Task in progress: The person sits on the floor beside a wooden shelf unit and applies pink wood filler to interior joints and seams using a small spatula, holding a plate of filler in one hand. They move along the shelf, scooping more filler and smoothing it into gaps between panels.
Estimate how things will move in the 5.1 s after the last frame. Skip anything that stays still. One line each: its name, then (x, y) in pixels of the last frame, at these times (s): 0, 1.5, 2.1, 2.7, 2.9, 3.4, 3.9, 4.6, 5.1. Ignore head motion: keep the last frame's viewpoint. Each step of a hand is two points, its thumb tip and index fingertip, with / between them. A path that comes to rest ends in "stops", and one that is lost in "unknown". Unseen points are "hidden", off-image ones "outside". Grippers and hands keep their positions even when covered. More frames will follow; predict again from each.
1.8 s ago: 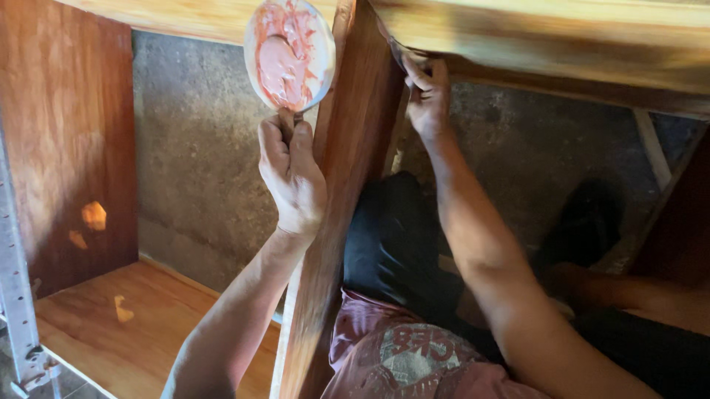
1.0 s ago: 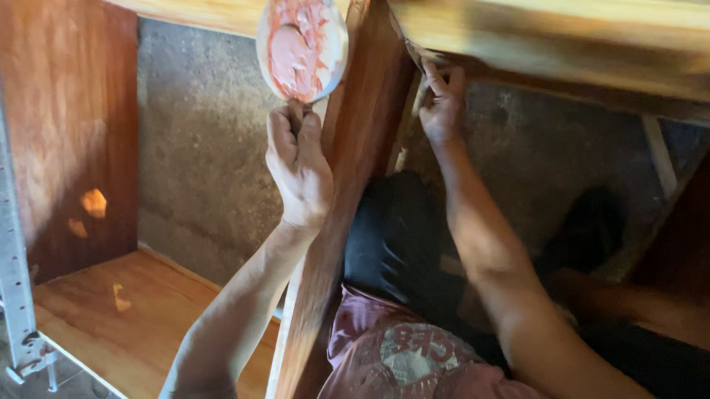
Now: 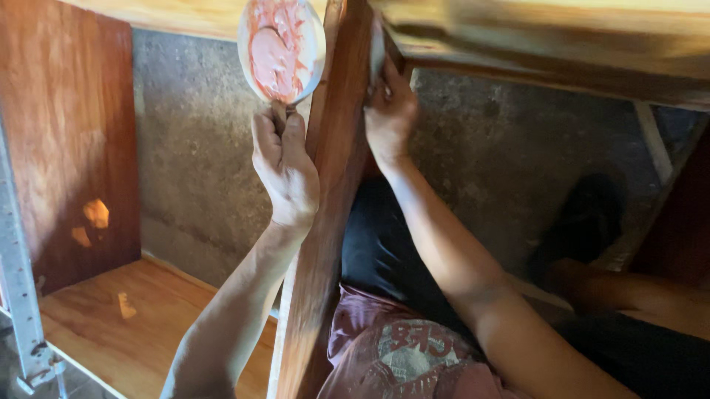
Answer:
small spatula with dark handle: (377, 64) (398, 61) (408, 63) (408, 69) (423, 75) (407, 62) (397, 84) (391, 80) (393, 78)
right hand: (376, 80)/(378, 55) (403, 80)/(409, 58) (418, 77)/(419, 57) (417, 77)/(415, 61) (419, 81)/(417, 62) (417, 74)/(418, 51) (397, 87)/(397, 80) (381, 84)/(380, 73) (377, 78)/(379, 57)

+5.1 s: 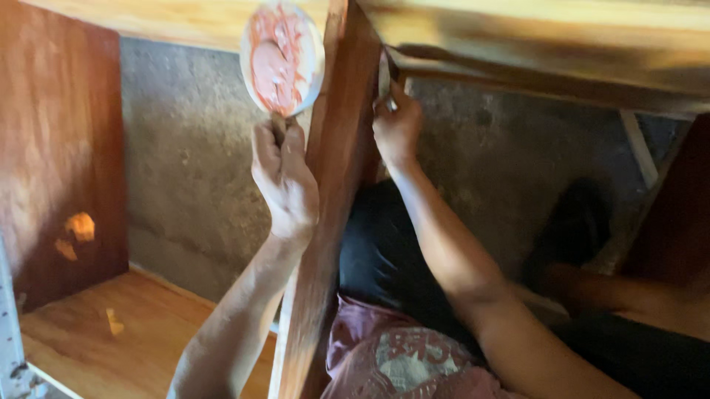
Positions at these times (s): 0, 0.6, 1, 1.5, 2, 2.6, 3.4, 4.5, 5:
white plate of pink filler: (282, 59) (263, 57) (268, 56) (248, 57) (263, 59) (272, 53) (290, 40) (294, 55) (283, 71)
small spatula with dark handle: (385, 89) (389, 36) (377, 46) (356, 63) (370, 71) (387, 66) (417, 52) (443, 89) (406, 81)
left hand: (292, 127)/(292, 141) (289, 125)/(285, 141) (292, 124)/(288, 136) (287, 119)/(283, 138) (295, 116)/(293, 135) (300, 111)/(299, 122) (319, 105)/(309, 110) (312, 124)/(304, 128) (300, 147)/(294, 143)
right hand: (370, 89)/(371, 68) (410, 57)/(394, 29) (382, 59)/(371, 39) (378, 63)/(361, 36) (399, 98)/(369, 70) (406, 70)/(391, 50) (430, 59)/(402, 46) (453, 96)/(449, 86) (418, 98)/(412, 76)

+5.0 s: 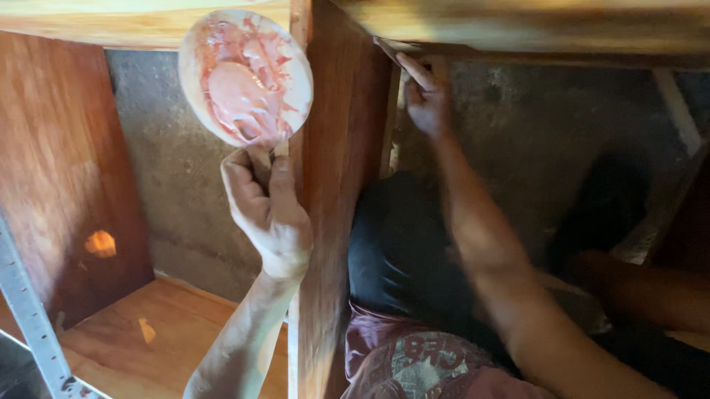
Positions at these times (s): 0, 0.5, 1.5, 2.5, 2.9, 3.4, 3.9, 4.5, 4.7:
small spatula with dark handle: (397, 59) (386, 69) (409, 66) (383, 87) (384, 82) (380, 79) (401, 77) (408, 85) (403, 79)
right hand: (413, 76)/(403, 53) (397, 88)/(397, 64) (412, 72)/(401, 52) (373, 101)/(373, 86) (379, 90)/(375, 82) (386, 94)/(381, 79) (398, 81)/(391, 66) (404, 87)/(392, 77) (400, 74)/(393, 66)

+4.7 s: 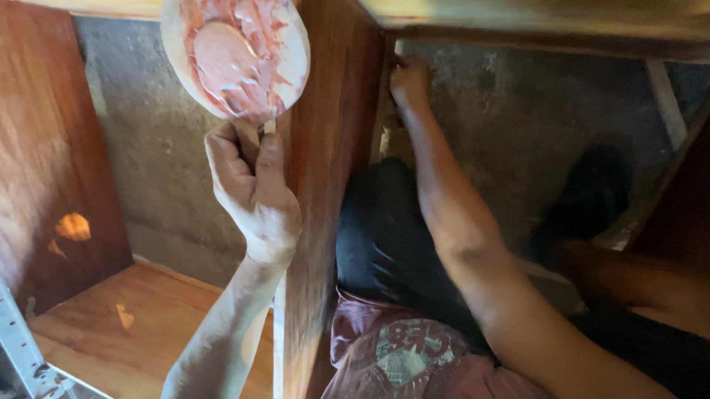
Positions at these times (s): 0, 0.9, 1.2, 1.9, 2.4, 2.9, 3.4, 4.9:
small spatula with dark handle: (396, 63) (390, 69) (382, 59) (384, 66) (384, 69) (383, 71) (389, 60) (395, 51)
right hand: (393, 57)/(386, 49) (390, 72)/(385, 58) (385, 70)/(382, 64) (386, 66)/(378, 67) (383, 65)/(377, 62) (382, 60)/(375, 59) (392, 55)/(389, 52) (395, 64)/(389, 37)

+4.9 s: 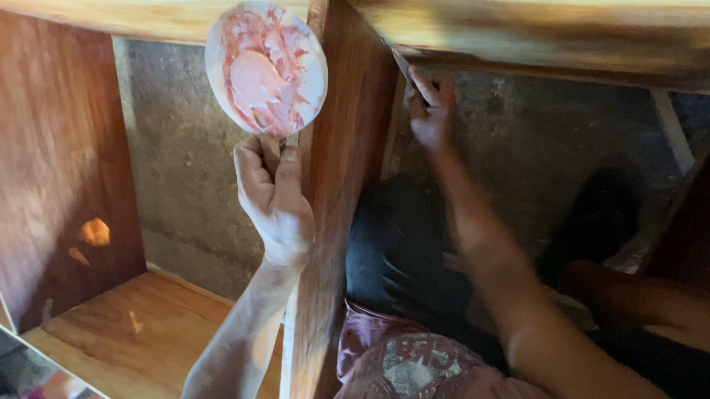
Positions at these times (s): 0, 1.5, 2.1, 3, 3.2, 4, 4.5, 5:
white plate of pink filler: (266, 69) (270, 74) (275, 75) (247, 83) (278, 95) (348, 129) (69, 58) (123, 27)
small spatula with dark handle: (408, 74) (399, 62) (417, 87) (384, 62) (388, 55) (447, 20) (520, 48) outside
left hand: (289, 151)/(282, 155) (293, 153)/(285, 149) (294, 149)/(288, 149) (290, 142)/(285, 157) (309, 140)/(302, 150) (365, 172)/(352, 175) (59, 133)/(43, 141) (113, 93)/(104, 82)
right hand: (408, 87)/(402, 62) (413, 80)/(405, 55) (417, 84)/(410, 66) (383, 80)/(379, 54) (392, 74)/(384, 29) (488, 11)/(459, 3) (571, 25)/(529, 31) (583, 11)/outside

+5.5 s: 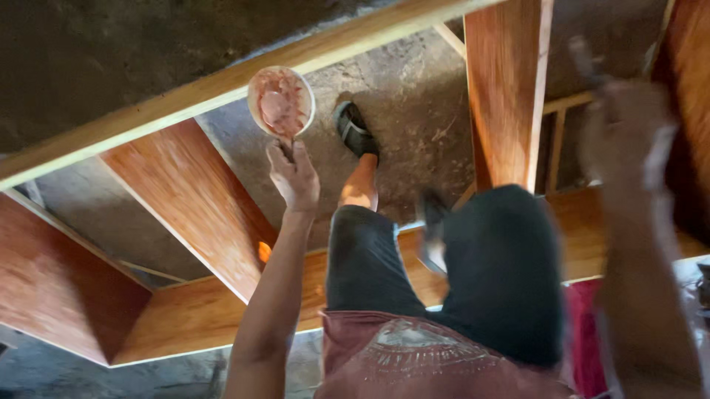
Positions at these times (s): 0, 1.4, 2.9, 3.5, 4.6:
white plate of pink filler: (281, 102) hidden (529, 94) (542, 230) (527, 236)
small spatula with dark handle: (588, 69) (511, 84) (448, 257) (476, 256) (486, 247)
left hand: (297, 144)/(291, 150) outside (489, 96)/(481, 85) (522, 215)/(527, 211) (512, 220)/(517, 217)
right hand: (595, 106)/(599, 107) (514, 104)/(521, 96) (434, 251)/(446, 257) (458, 249)/(471, 256) (464, 238)/(481, 251)

